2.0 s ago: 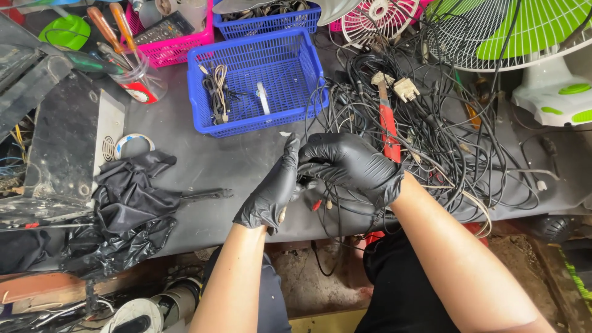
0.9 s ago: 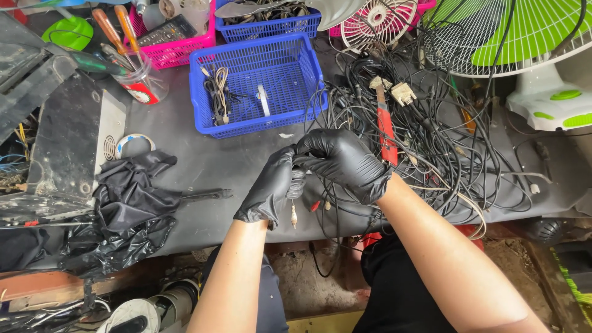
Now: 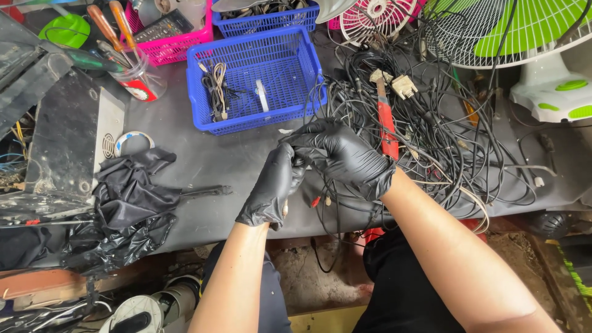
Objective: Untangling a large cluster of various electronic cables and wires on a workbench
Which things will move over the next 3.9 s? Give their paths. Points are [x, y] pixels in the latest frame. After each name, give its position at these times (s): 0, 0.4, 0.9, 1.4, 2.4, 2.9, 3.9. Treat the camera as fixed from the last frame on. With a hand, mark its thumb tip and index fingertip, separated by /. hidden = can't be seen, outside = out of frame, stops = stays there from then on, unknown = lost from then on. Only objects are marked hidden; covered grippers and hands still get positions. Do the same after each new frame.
thin black cable bundle: [298, 162] [294, 159] [286, 162] [286, 147] [286, 161] [296, 164] [229, 122]
left hand: [299, 152]/[290, 164] [284, 149]/[298, 140] [278, 138]/[288, 146] [282, 144]/[289, 146] [287, 151]/[287, 166] [291, 162]/[298, 163] [237, 139]/[236, 146]
right hand: [302, 157]/[293, 144] [295, 161]/[291, 151] [282, 169]/[282, 165] [293, 142]/[293, 138] [296, 143]/[291, 140] [294, 167]/[288, 157] [275, 66]/[256, 66]

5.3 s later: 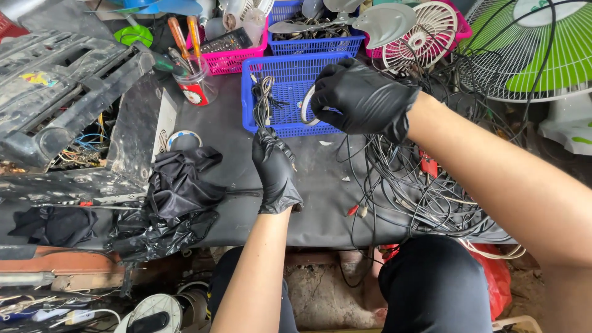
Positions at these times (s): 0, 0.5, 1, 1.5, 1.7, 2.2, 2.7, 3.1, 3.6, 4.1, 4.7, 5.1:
thin black cable bundle: [266, 134] [299, 122] [318, 120] [321, 122] [323, 123] [327, 118] [330, 119] [319, 118] [319, 117] [325, 122] [333, 130] [349, 155]
white tape roll: [313, 105] [328, 125] [339, 118] [339, 121] [342, 123] [345, 122] [341, 123] [337, 120] [342, 122] [349, 122] [346, 127] [336, 136]
left hand: [267, 133]/[272, 145] [301, 131]/[306, 131] [318, 133]/[319, 127] [320, 134]/[316, 127] [323, 136]/[316, 125] [328, 143]/[319, 128] [326, 140]/[322, 129] [312, 127]/[320, 143] [315, 122]/[309, 147] [319, 123]/[324, 151] [329, 140]/[321, 156] [347, 161]/[333, 171]
right hand: [318, 112]/[317, 117] [338, 141]/[340, 138] [346, 134]/[349, 129] [347, 134]/[349, 124] [342, 132]/[347, 126] [331, 129]/[339, 128] [342, 129]/[345, 135] [345, 128]/[345, 136] [346, 126]/[348, 130] [348, 125]/[348, 129] [350, 135]/[347, 135] [357, 156]/[353, 144]

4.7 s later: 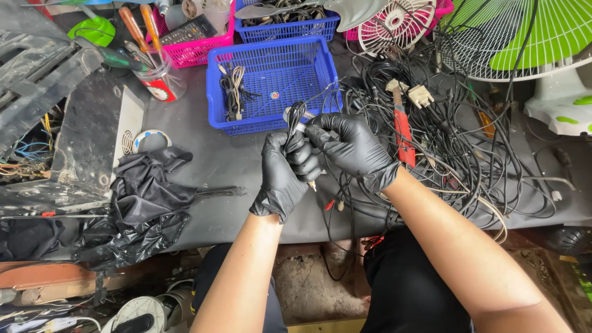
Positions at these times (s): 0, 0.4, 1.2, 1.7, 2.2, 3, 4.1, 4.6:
thin black cable bundle: [296, 125] [315, 151] [316, 155] [304, 149] [288, 135] [304, 150] [285, 136] [283, 134]
white tape roll: [306, 122] [300, 131] [314, 129] [307, 125] [307, 147] [333, 135] [297, 102] [284, 92]
left hand: [292, 137]/[286, 153] [314, 157]/[299, 168] [315, 161]/[319, 172] [283, 146]/[287, 163] [284, 138]/[278, 161] [315, 148]/[307, 136] [285, 127]/[286, 127] [287, 120]/[282, 121]
right hand: [312, 130]/[308, 131] [323, 152]/[319, 138] [329, 157]/[329, 147] [313, 159]/[317, 159] [316, 142]/[309, 131] [324, 150]/[326, 122] [292, 119]/[297, 121] [286, 107]/[285, 109]

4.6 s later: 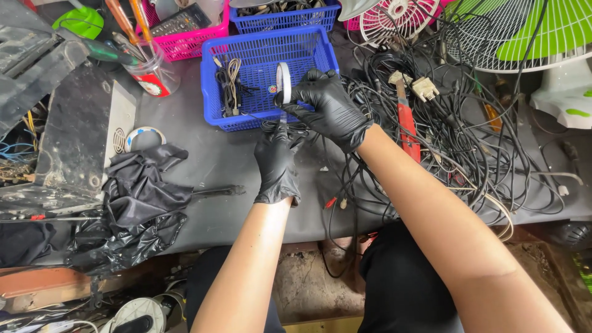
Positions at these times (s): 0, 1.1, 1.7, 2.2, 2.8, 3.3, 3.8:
red utility knife: [407, 124] [407, 124] [407, 124] [405, 119] [407, 92] [402, 101] [437, 91]
right hand: [286, 101]/[285, 103] [284, 104]/[283, 95] [394, 122]/[415, 122] [386, 125]/[406, 95] [394, 82]/[402, 80] [396, 84]/[404, 89] [460, 75]/[454, 77]

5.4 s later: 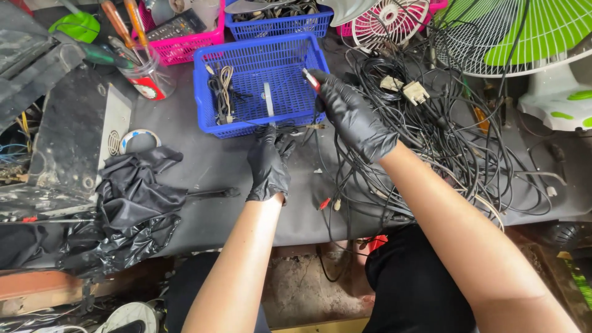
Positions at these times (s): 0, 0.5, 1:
red utility knife: [314, 82] [294, 117] [298, 123]
right hand: [323, 81]/[315, 75] [311, 120]/[302, 107] [312, 127]/[302, 117]

